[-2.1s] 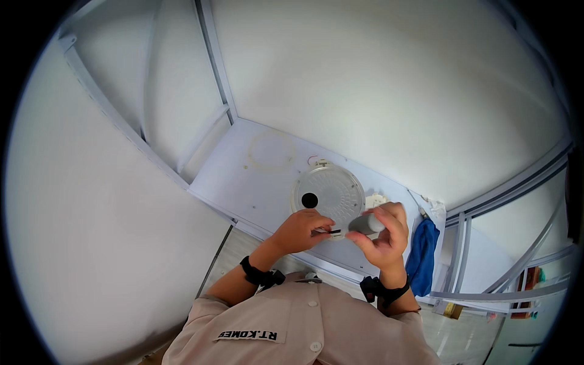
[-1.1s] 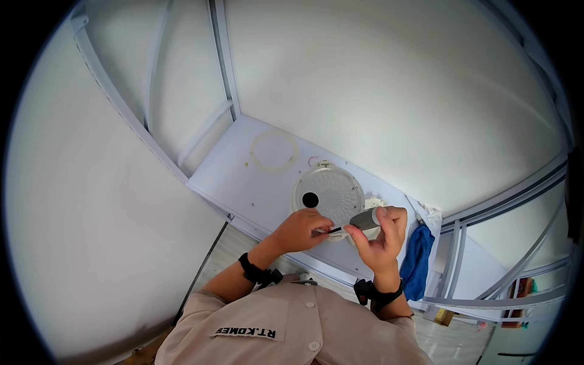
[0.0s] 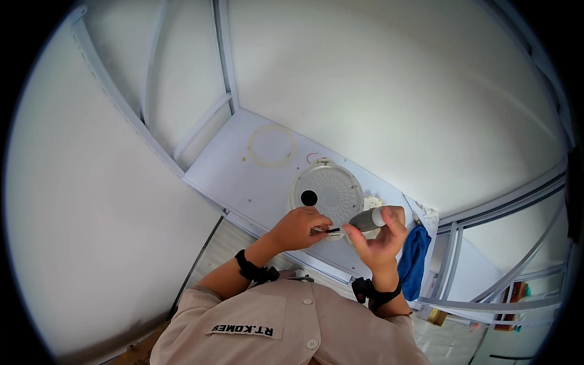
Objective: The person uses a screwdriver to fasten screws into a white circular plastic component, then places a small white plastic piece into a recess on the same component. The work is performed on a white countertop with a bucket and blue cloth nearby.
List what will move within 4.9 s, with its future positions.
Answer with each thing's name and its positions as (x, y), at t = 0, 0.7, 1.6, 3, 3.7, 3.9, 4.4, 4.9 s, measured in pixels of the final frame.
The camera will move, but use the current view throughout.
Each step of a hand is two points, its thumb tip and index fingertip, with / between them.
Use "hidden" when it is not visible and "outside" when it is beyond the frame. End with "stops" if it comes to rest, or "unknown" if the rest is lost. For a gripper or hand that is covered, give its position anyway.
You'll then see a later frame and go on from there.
grey-handled screwdriver: (360, 222) (353, 227) (358, 220) (357, 220) (394, 221) (372, 213) (352, 228) (335, 235)
left hand: (324, 234)/(327, 228) (325, 234)/(328, 228) (325, 234)/(328, 227) (326, 237)/(327, 229) (323, 233)/(325, 227) (322, 232)/(324, 229) (303, 219)/(308, 217) (294, 201)/(303, 192)
right hand: (348, 226)/(381, 206) (341, 240)/(368, 209) (348, 227)/(381, 208) (341, 233)/(373, 206) (375, 220)/(400, 191) (367, 216)/(368, 192) (353, 234)/(348, 214) (333, 237)/(333, 225)

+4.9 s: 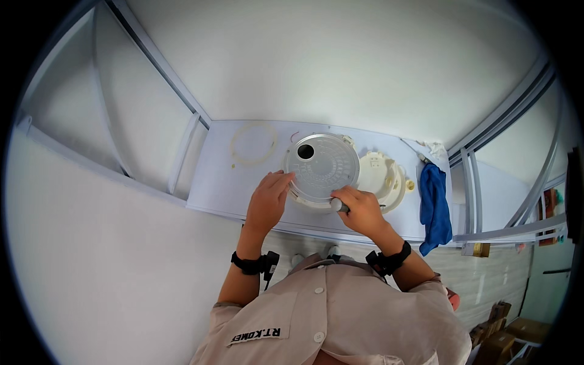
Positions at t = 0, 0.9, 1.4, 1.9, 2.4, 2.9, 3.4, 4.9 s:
grey-handled screwdriver: (339, 205) (364, 200) (373, 199) (376, 199) (398, 188) (391, 188) hidden (385, 172)
left hand: (287, 187)/(292, 176) (325, 191)/(325, 190) (327, 200)/(327, 198) (326, 203)/(328, 200) (325, 204)/(325, 197) (325, 205)/(324, 199) (324, 205)/(324, 199) (331, 210)/(328, 189)
right hand: (339, 207)/(333, 196) (348, 202)/(351, 189) (357, 200)/(360, 190) (357, 202)/(360, 190) (436, 174)/(419, 167) (425, 174)/(411, 168) unknown

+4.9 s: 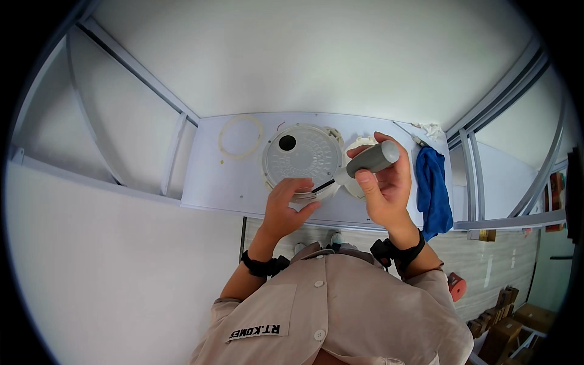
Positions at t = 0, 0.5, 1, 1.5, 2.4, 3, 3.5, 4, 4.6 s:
grey-handled screwdriver: (361, 164) (337, 170) (333, 171) (318, 177) (322, 173) (313, 174) (316, 180) (319, 178) (321, 175)
right hand: (353, 176)/(372, 134) (324, 187)/(335, 144) (318, 188)/(330, 145) (307, 192)/(309, 146) (315, 194)/(312, 150) (311, 194)/(300, 158) (313, 198)/(300, 162) (314, 198)/(306, 158) (314, 186)/(313, 150)

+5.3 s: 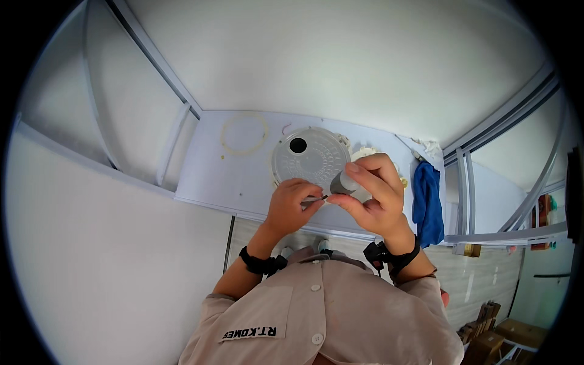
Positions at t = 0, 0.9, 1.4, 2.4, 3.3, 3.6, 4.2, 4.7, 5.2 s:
grey-handled screwdriver: (343, 183) (337, 178) (333, 176) (359, 174) (346, 188) (339, 197) (344, 189) (342, 189) (348, 190)
left hand: (320, 202)/(317, 195) (319, 201)/(317, 194) (320, 201)/(317, 194) (321, 199)/(320, 195) (299, 199)/(295, 188) (286, 194)/(282, 174) (309, 187)/(308, 183) (311, 188)/(308, 189) (307, 181)/(306, 179)
right hand: (333, 200)/(337, 170) (327, 199)/(337, 164) (327, 195)/(333, 159) (359, 182)/(349, 156) (332, 201)/(334, 175) (326, 209)/(326, 184) (333, 198)/(331, 177) stops

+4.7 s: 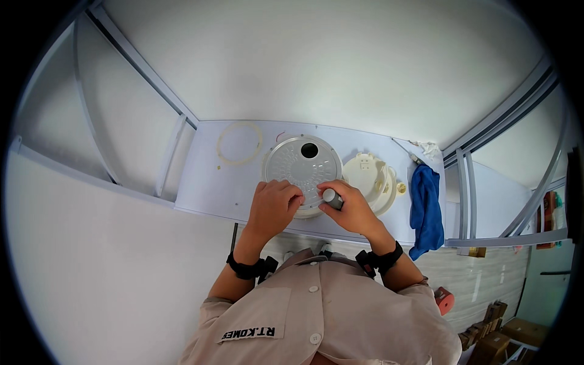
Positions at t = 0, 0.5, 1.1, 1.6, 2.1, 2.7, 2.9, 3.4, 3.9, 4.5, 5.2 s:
grey-handled screwdriver: (332, 198) (337, 199) (364, 192) (367, 191) (366, 192) (363, 188) (359, 188) (345, 193) (335, 190) (328, 193) (326, 188)
left hand: (301, 198)/(298, 199) (296, 191)/(296, 189) (305, 203)/(306, 198) (305, 210)/(305, 204) (305, 211)/(304, 205) (309, 215)/(308, 206) (309, 212)/(307, 203) (312, 209)/(309, 198) stops
right hand: (322, 207)/(318, 188) (324, 207)/(322, 187) (352, 201)/(378, 153) (377, 192)/(408, 153) (378, 194)/(408, 157) (375, 196)/(411, 142) (369, 197)/(408, 148) (345, 208)/(357, 169) (332, 205)/(336, 172) (312, 208)/(325, 180) (312, 203)/(324, 164)

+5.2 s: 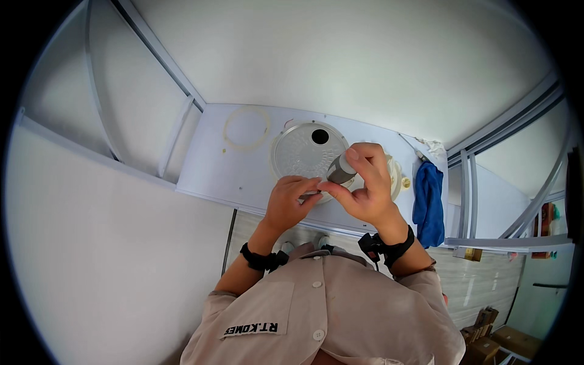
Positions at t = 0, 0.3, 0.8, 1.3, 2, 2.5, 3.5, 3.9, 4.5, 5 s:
grey-handled screwdriver: (340, 171) (336, 168) (336, 167) (333, 171) (340, 166) (341, 167) (337, 172) (329, 178) (335, 173) (336, 172)
right hand: (324, 187)/(342, 145) (323, 191)/(335, 148) (330, 188)/(334, 151) (327, 196)/(334, 151) (332, 177)/(341, 145) (325, 182)/(342, 144) (330, 180)/(330, 153) (321, 199)/(320, 165) (324, 184)/(332, 154) (323, 185)/(333, 152)

